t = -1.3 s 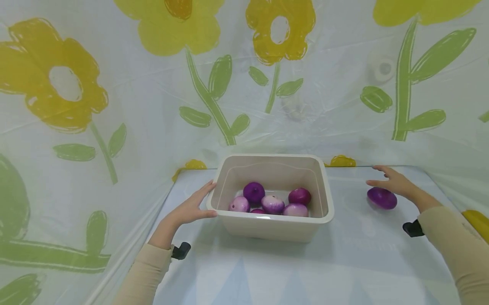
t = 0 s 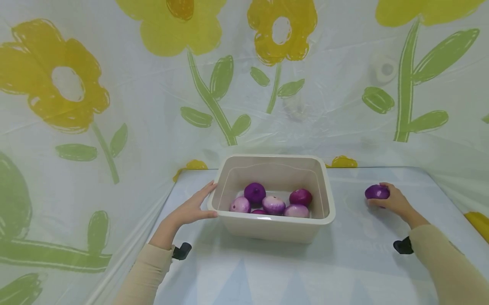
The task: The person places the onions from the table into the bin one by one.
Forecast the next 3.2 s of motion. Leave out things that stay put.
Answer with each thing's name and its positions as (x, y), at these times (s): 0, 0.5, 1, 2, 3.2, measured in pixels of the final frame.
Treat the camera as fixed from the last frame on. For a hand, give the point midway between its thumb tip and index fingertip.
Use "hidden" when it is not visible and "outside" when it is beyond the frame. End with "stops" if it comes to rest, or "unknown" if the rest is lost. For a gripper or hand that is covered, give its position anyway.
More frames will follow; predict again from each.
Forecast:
purple onion: (377, 194) (371, 179) (363, 161) (328, 149) (282, 156)
right hand: (375, 193) (367, 179) (358, 161) (323, 148) (277, 155)

